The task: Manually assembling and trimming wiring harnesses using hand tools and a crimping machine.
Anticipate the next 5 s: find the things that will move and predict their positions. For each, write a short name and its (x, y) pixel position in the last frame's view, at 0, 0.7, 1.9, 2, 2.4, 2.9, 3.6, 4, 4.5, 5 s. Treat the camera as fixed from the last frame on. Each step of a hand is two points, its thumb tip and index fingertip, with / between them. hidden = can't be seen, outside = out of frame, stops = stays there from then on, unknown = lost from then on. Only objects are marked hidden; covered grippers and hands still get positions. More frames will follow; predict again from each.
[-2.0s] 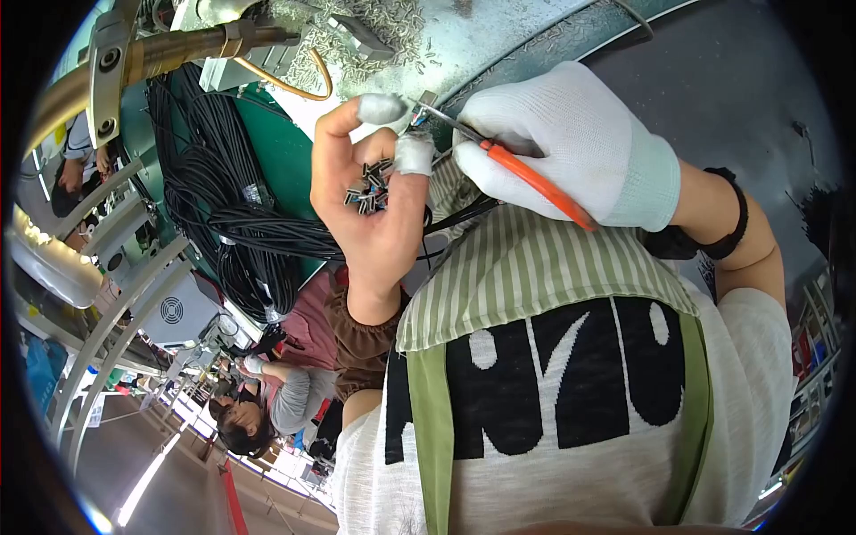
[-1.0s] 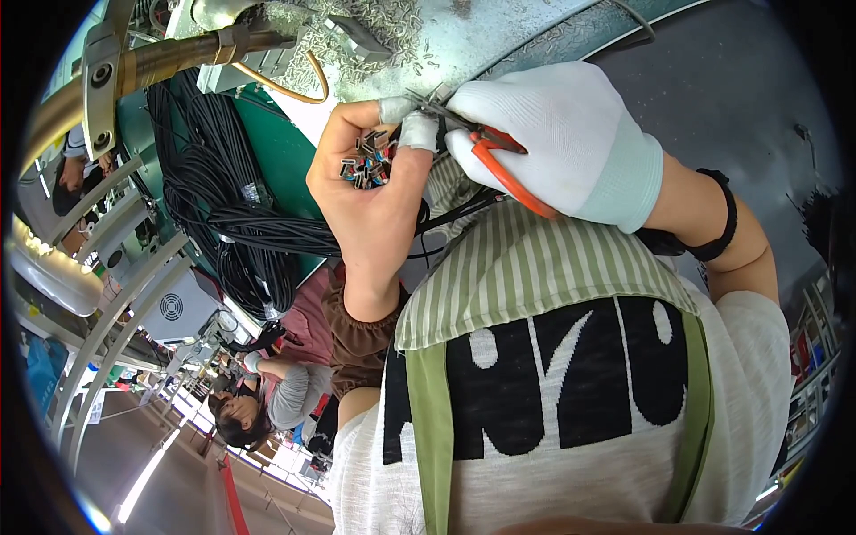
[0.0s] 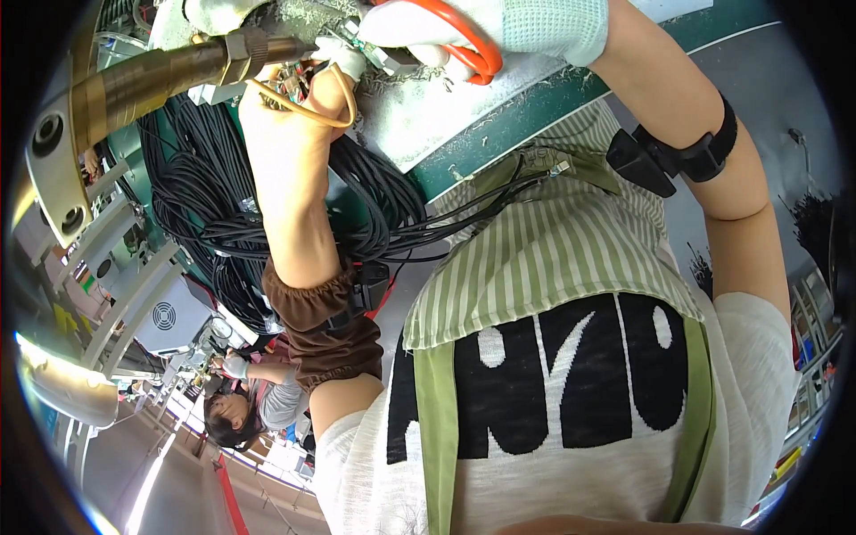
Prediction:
orange-handled scissors: (439, 16) (506, 21) (533, 23) (536, 23) (551, 18) (580, 140) (638, 123) (640, 138) (587, 141) (577, 157)
bundle of black cables with metal connectors: (284, 91) (366, 93) (369, 70) (368, 68) (350, 82) (470, 171) (463, 178) (497, 218) (444, 179) (429, 164)
left hand: (341, 55)/(330, 66) (414, 72)/(397, 66) (442, 43)/(400, 53) (441, 41)/(398, 54) (414, 55)/(413, 57) (528, 164)/(519, 125) (532, 162)/(495, 97) (503, 167)/(523, 136) (498, 158)/(505, 127) (492, 139)/(476, 116)
right hand: (364, 34)/(407, 47) (447, 44)/(493, 63) (453, 17)/(492, 47) (457, 15)/(493, 43) (481, 15)/(519, 36) (529, 133)/(545, 108) (601, 99)/(624, 96) (594, 165)/(585, 158) (553, 134)/(551, 79) (580, 140)/(588, 128)

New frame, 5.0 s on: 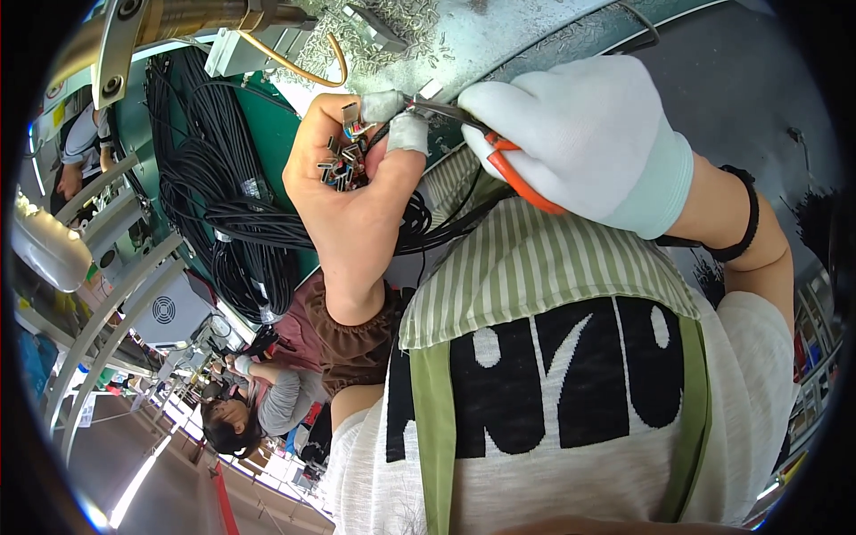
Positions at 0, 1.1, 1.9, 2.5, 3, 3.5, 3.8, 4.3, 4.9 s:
orange-handled scissors: (498, 147) (525, 71) (443, 15) (432, 12) (532, 109) (396, 171) (514, 75) (571, 94) (542, 105)
bundle of black cables with metal connectors: (346, 158) (311, 133) (292, 73) (290, 73) (293, 165) (309, 187) (295, 174) (398, 179) (379, 185)
left hand: (407, 134)/(389, 113) (360, 101)/(352, 113) (350, 49)/(342, 71) (334, 62)/(335, 76) (252, 137)/(267, 163) (257, 156)/(284, 178) (295, 135)/(287, 108) (454, 145)/(454, 110) (456, 156)/(435, 102)
right hand: (502, 131)/(506, 117) (480, 97)/(465, 68) (365, 29)/(412, 45) (363, 33)/(413, 44) (504, 105)/(487, 67) (387, 163)/(381, 135) (440, 64)/(476, 86) (532, 110)/(527, 109) (496, 133)/(481, 125)

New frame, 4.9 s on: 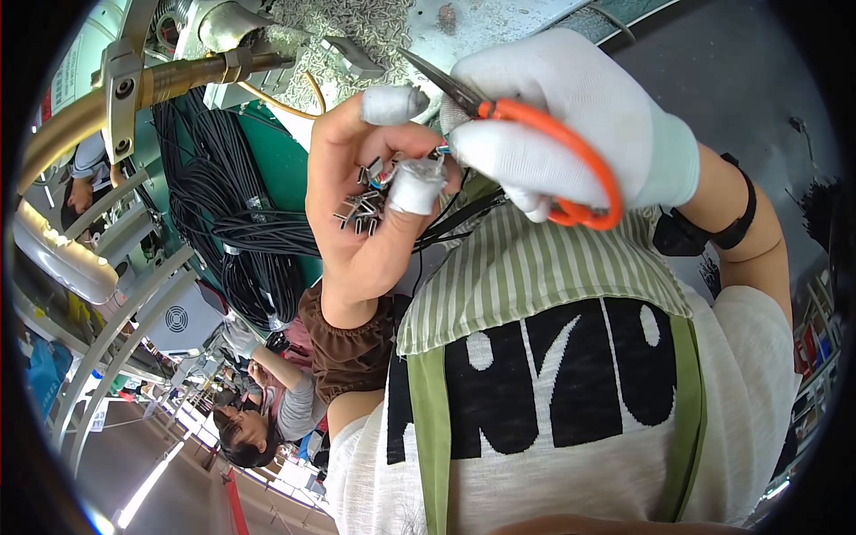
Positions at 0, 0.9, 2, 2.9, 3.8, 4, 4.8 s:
orange-handled scissors: (519, 115) (498, 152) (489, 147) (404, 29) (406, 26) (522, 61) (527, 145)
bundle of black cables with metal connectors: (369, 198) (343, 166) (352, 148) (298, 104) (287, 100) (280, 162) (402, 219)
left hand: (438, 168)/(416, 119) (405, 137)/(382, 109) (394, 129)/(390, 122) (355, 78)/(340, 81) (328, 71)/(334, 70) (309, 128)/(321, 121) (430, 190)/(436, 160)
right hand: (474, 144)/(463, 137) (486, 142)/(494, 122) (447, 154)/(471, 143) (344, 49)/(383, 63) (363, 49)/(399, 52) (478, 64)/(516, 62) (481, 156)/(468, 158)

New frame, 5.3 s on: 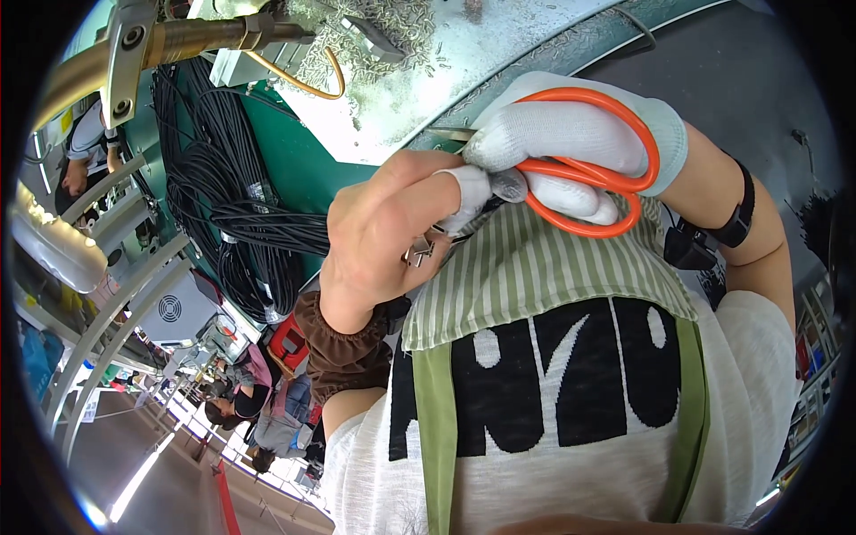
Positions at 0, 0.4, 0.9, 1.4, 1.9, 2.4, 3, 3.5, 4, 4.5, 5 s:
orange-handled scissors: (554, 160) (570, 181) (490, 138) (487, 145) (498, 158) (500, 139) (485, 139) (439, 25) (427, 24) (422, 35) (511, 21)
bundle of black cables with metal connectors: (423, 243) (422, 233) (345, 182) (352, 162) (377, 180) (344, 165) (354, 148) (307, 99) (313, 88) (312, 103) (283, 126)
left hand: (449, 205)/(472, 184) (461, 210)/(471, 196) (400, 141)/(387, 99) (407, 126)/(405, 108) (423, 133)/(392, 109) (403, 121)/(373, 103) (422, 119)/(398, 106) (343, 74)/(344, 79) (359, 67)/(346, 81) (361, 78)/(345, 77) (305, 96)/(317, 97)
right hand: (524, 167)/(494, 168) (532, 197)/(524, 207) (463, 137)/(458, 114) (483, 115)/(470, 88) (468, 146)/(469, 130) (461, 133)/(490, 130) (452, 135)/(489, 125) (391, 46)/(407, 35) (371, 45)/(402, 61) (367, 58)/(405, 69) (462, 21)/(480, 31)

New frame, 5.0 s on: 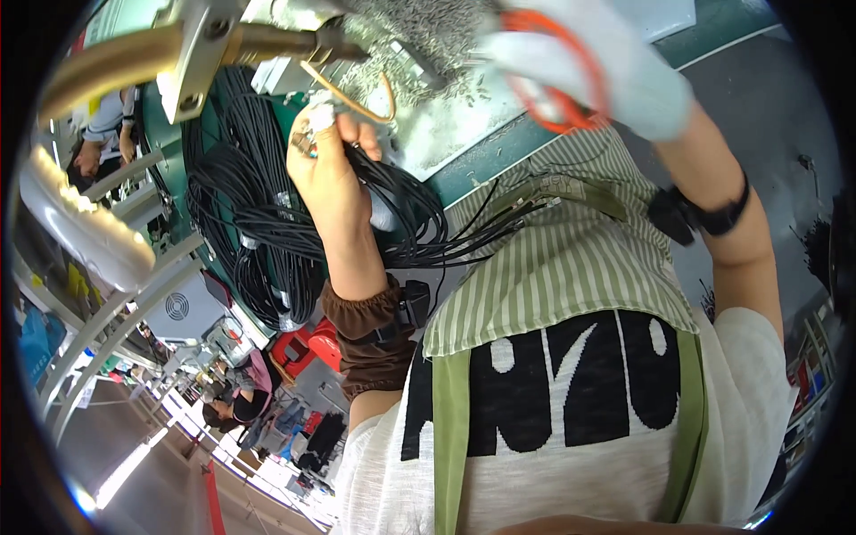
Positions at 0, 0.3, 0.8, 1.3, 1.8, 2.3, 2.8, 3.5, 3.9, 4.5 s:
orange-handled scissors: (543, 56) (511, 213) (452, 211) (556, 145) (502, 157) (526, 190) (509, 188) (556, 117) (442, 40) (442, 52)
bundle of black cables with metal connectors: (308, 136) (349, 161) (368, 166) (399, 218) (378, 195) (384, 187) (378, 187) (336, 159) (326, 94) (333, 111)
left hand: (332, 109)/(344, 111) (348, 134)/(363, 140) (369, 133)/(387, 138) (459, 181)/(433, 142) (435, 174)/(439, 160) (450, 168)/(435, 146) (434, 165)/(419, 147) (389, 135)/(388, 139) (371, 72)/(364, 97) (383, 92)/(375, 104)
right hand: (498, 53)/(512, 62) (485, 182)/(487, 158) (435, 198)/(436, 173) (504, 125)/(519, 175) (489, 164)/(474, 122) (520, 174)/(528, 160) (487, 184)/(501, 172) (502, 113)/(512, 114) (397, 65)/(434, 69) (396, 68)/(436, 87)

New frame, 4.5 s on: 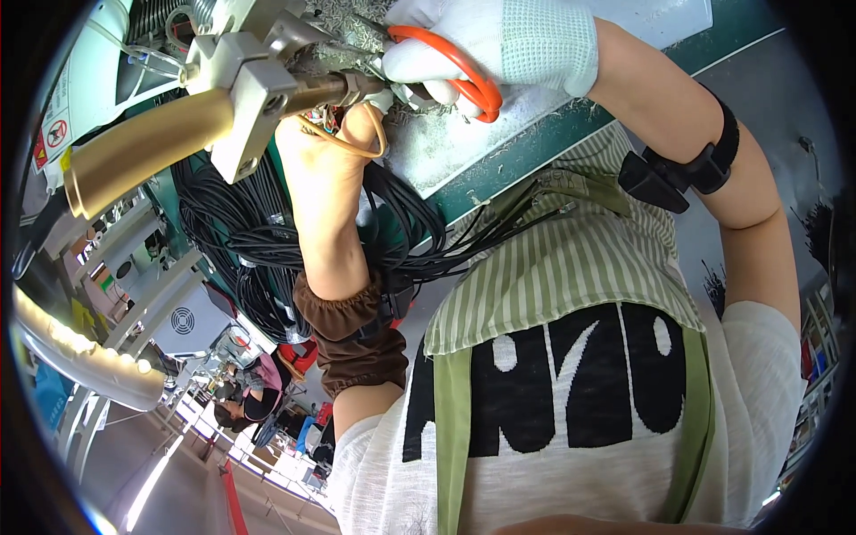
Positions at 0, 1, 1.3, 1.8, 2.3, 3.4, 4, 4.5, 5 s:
orange-handled scissors: (436, 48) (461, 212) (552, 177) (582, 202) (521, 180) (520, 182) (459, 24) (458, 36) (496, 57)
bundle of black cables with metal connectors: (324, 120) (364, 191) (413, 247) (446, 285) (372, 212) (391, 178) (329, 87) (328, 112) (304, 144)
left hand: (375, 95)/(368, 107) (380, 167)/(399, 137) (456, 216)/(441, 177) (467, 237)/(498, 219) (430, 173)/(427, 155) (447, 156)/(436, 147) (371, 63)/(369, 81) (384, 88)/(374, 96) (345, 112)/(351, 110)
right hand: (387, 70)/(432, 86) (458, 196)/(470, 162) (480, 164)/(505, 198) (514, 186)/(549, 232) (500, 146)/(504, 125) (497, 180)/(506, 156) (396, 42)/(436, 56) (402, 54)/(445, 77) (468, 66)/(504, 53)

